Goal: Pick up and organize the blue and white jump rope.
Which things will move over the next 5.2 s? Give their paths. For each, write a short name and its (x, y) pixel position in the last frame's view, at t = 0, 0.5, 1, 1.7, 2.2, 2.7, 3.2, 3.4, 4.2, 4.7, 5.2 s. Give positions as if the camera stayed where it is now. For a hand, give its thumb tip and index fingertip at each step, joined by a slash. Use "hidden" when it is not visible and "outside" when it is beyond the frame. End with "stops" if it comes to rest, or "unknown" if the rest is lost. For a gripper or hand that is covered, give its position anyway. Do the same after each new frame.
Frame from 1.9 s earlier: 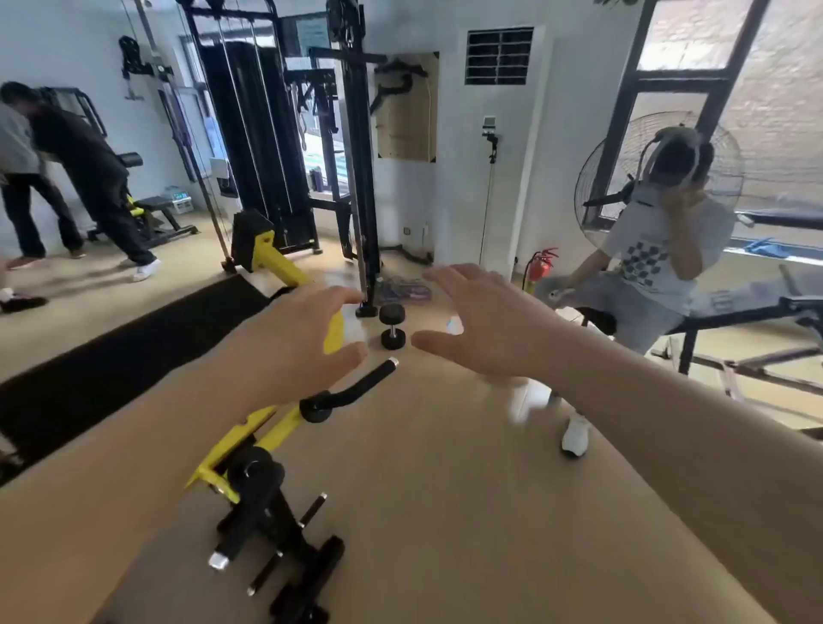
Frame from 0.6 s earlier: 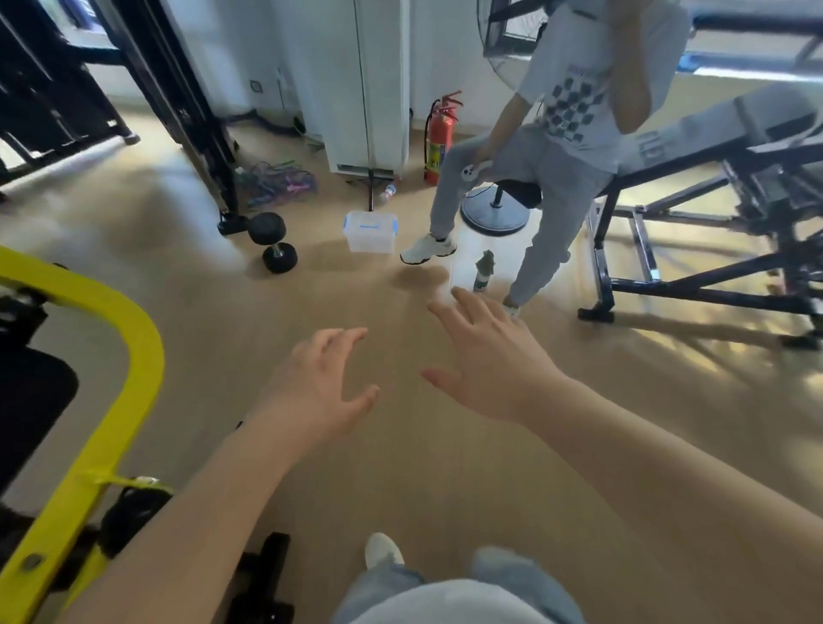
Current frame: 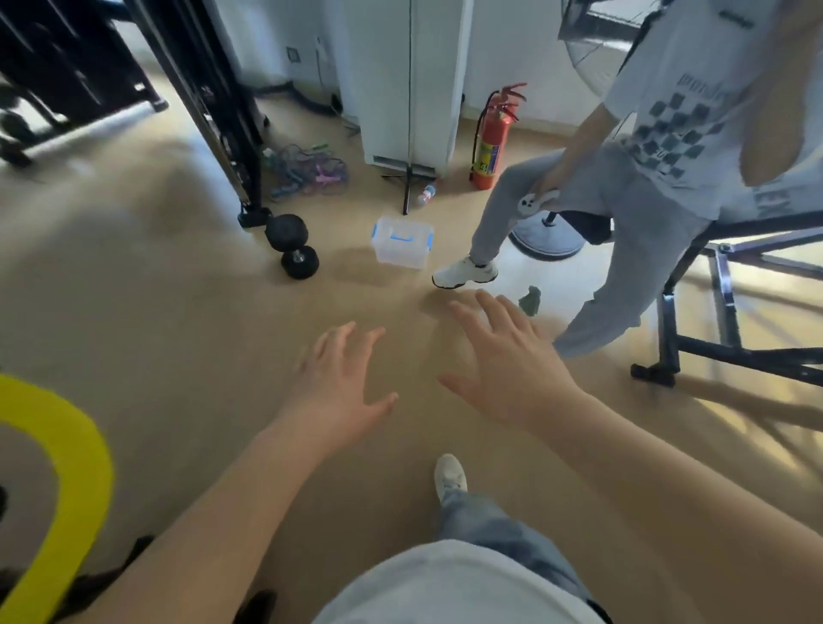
blue and white jump rope with blue handles: (293, 179) (293, 179) (293, 179) (293, 179) (293, 179) (293, 179) (293, 179) (293, 179) (293, 179) (301, 172) (319, 160)
left hand: (397, 388)/(377, 320) (345, 235)/(316, 195) (276, 120)/(257, 88) (283, 30)/(267, 6) (277, 7)/outside outside (282, 35)/(278, 27) (290, 76)/(288, 69) (316, 165)/(317, 159) (314, 169)/(317, 164) (313, 153)/(313, 153)
right hand: (439, 371)/(456, 295) (365, 211)/(364, 164) (288, 102)/(297, 73) (293, 21)/(298, 1) outside outside (287, 31)/(294, 22) (292, 72)/(299, 65) (321, 160)/(325, 157) (330, 172)/(331, 172) (328, 148)/(328, 151)

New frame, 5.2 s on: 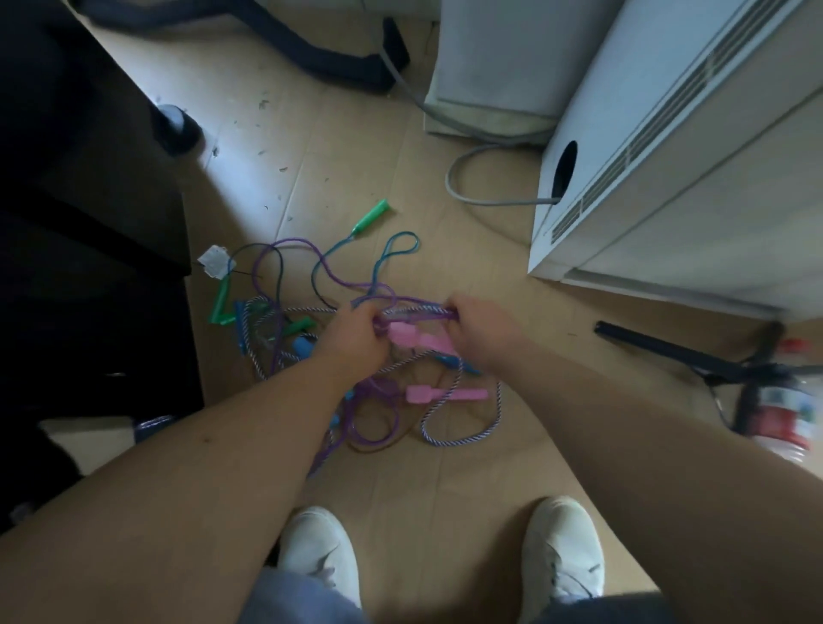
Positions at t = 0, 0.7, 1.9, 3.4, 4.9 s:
blue and white jump rope with blue handles: (399, 322) (364, 449) (521, 342) (513, 200) (541, 203)
purple jump rope with pink handles: (409, 360) (403, 475) (407, 498) stops
left hand: (388, 337)/(383, 322) (380, 361)/(440, 320) unknown
right hand: (448, 317)/(446, 315) (515, 370)/(488, 349) (457, 508)/(476, 517) (664, 270)/(649, 267) (626, 352)/(605, 302)

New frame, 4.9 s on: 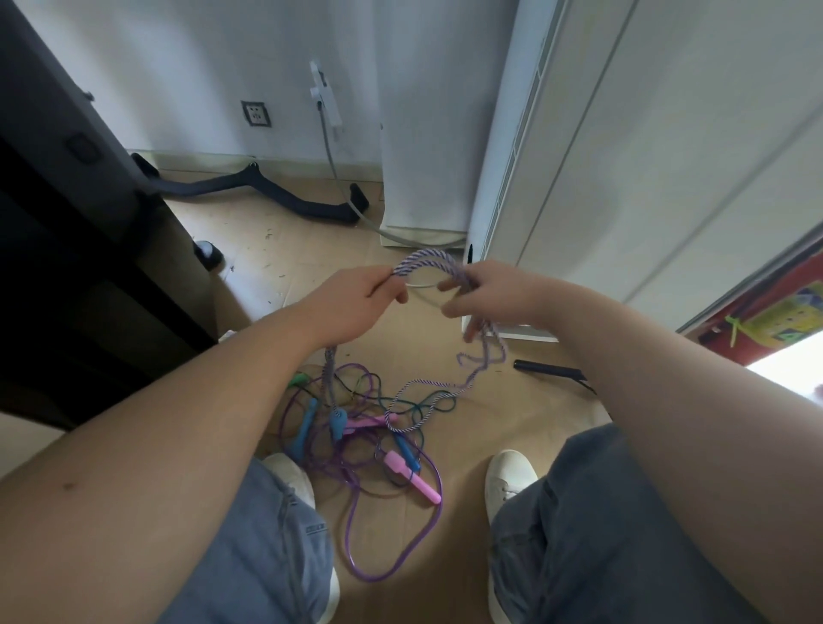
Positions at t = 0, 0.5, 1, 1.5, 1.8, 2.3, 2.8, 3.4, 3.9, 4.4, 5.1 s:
blue and white jump rope with blue handles: (418, 264) (404, 284) (386, 312) (363, 335) (384, 341) (425, 267) (410, 316) (411, 312) (409, 292) (399, 294) (399, 289)
left hand: (401, 273)/(407, 297) (369, 318)/(361, 335) (405, 253)/(411, 276) (373, 274)/(385, 288) (390, 246)/(402, 249) (411, 233)/(440, 261) (404, 279)/(418, 272) (407, 246)/(410, 258) (393, 242)/(416, 265) (379, 232)/(404, 247) (340, 195)/(386, 250)
right hand: (444, 308)/(442, 296) (464, 233)/(461, 243) (406, 274)/(409, 284) (456, 252)/(456, 247) (388, 365)/(380, 334) (412, 289)/(401, 274) (424, 253)/(413, 264) (399, 263)/(396, 298) (402, 275)/(400, 285) (388, 308)/(391, 291) (400, 308)/(382, 297)

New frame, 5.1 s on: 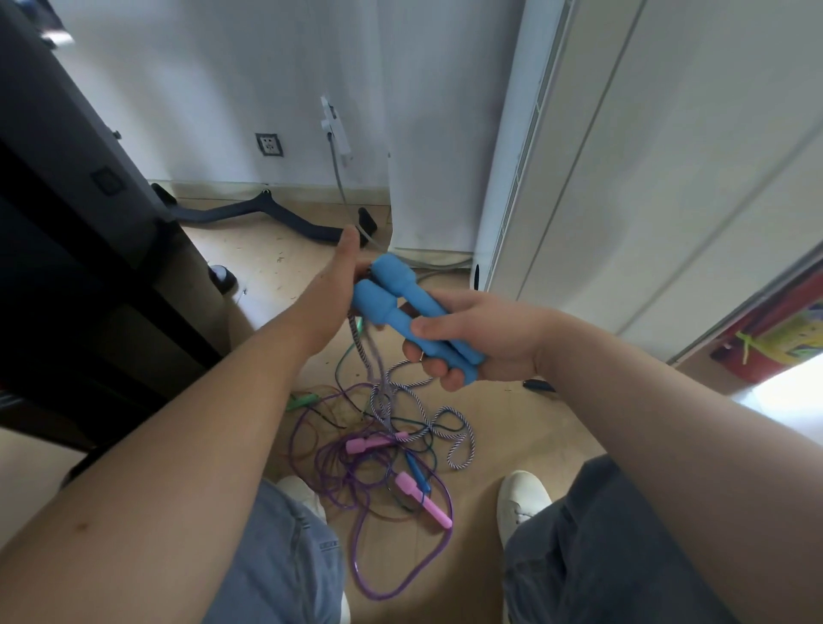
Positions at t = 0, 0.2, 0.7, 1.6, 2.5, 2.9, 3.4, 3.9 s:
blue and white jump rope with blue handles: (409, 313) (404, 311) (381, 322) (409, 375) (429, 312) (377, 380) (447, 328) (400, 303)
left hand: (353, 226)/(396, 276) (350, 217)/(370, 262) (313, 218)/(335, 277) (434, 325)/(383, 335) (429, 327)/(390, 350) (393, 286)/(356, 326) (443, 326)/(406, 345) (366, 310)/(367, 325)
right hand: (411, 331)/(393, 321) (413, 335)/(394, 325) (410, 362)/(389, 367) (461, 376)/(442, 368) (469, 334)/(462, 316) (411, 402)/(411, 391) (471, 346)/(473, 346) (421, 336)/(429, 339)

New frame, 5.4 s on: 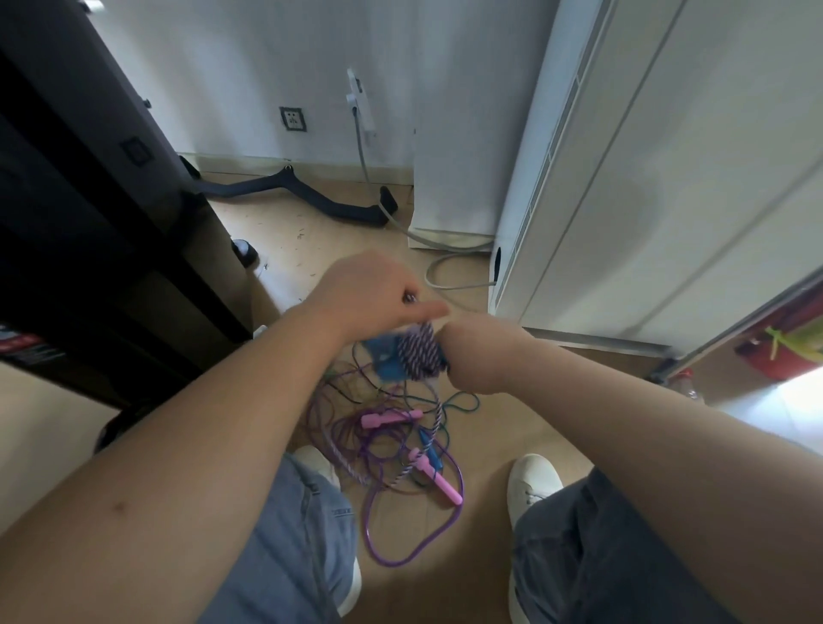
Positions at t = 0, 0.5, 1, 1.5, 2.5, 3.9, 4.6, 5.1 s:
blue and white jump rope with blue handles: (414, 352) (448, 250) (415, 399) (457, 247) (402, 331) (407, 358) (438, 278) (447, 280)
left hand: (453, 302)/(391, 310) (423, 269)/(404, 312) (438, 302)/(383, 315) (409, 264)/(384, 306) (421, 287)/(409, 333) (416, 273)/(388, 318) (409, 256)/(429, 257) (429, 278)/(430, 248)
right hand: (456, 359)/(453, 361) (471, 286)/(484, 297) (461, 394)/(462, 398) (475, 282)/(482, 294) (453, 325)/(446, 319) (414, 384)/(412, 315) (426, 310)/(439, 254) (433, 277)/(436, 269)

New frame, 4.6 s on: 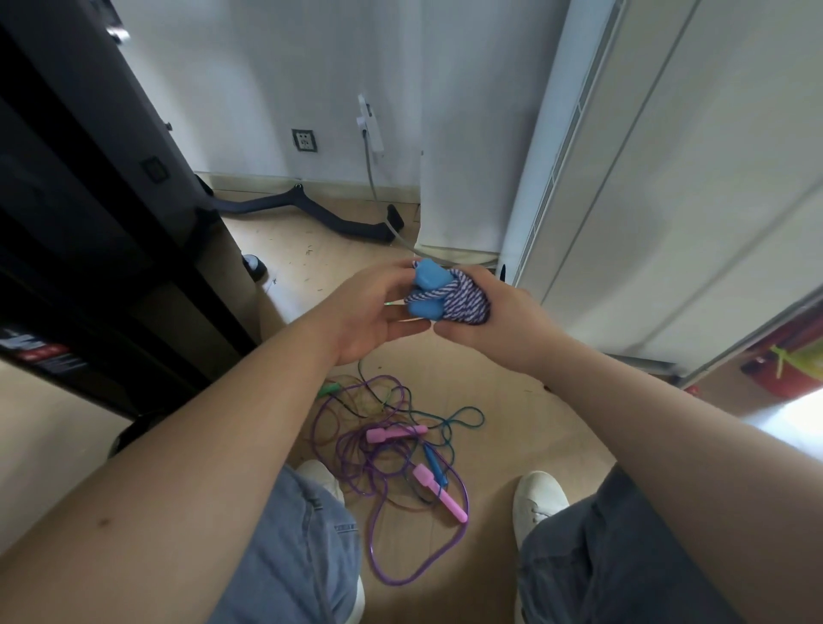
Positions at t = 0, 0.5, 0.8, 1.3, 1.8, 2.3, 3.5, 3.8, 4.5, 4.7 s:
blue and white jump rope with blue handles: (446, 295) (454, 296) (436, 361) outside outside outside outside outside (424, 593) (426, 547)
left hand: (419, 273)/(438, 274) (439, 294)/(440, 266) (409, 292)/(422, 288) (406, 359)/(424, 364) (425, 415)/(428, 422) (429, 474)/(430, 483) (412, 496)/(416, 486) (399, 498)/(407, 482) (426, 492)/(423, 492) (427, 452)/(424, 466)
right hand: (435, 325)/(448, 272) (443, 293)/(445, 286) (438, 314)/(435, 324) (461, 381)/(458, 384) (448, 446)/(455, 455) (447, 507)/(443, 505) (416, 493)/(426, 490) (411, 493)/(423, 485) (420, 438)/(424, 453) (427, 408)/(431, 424)

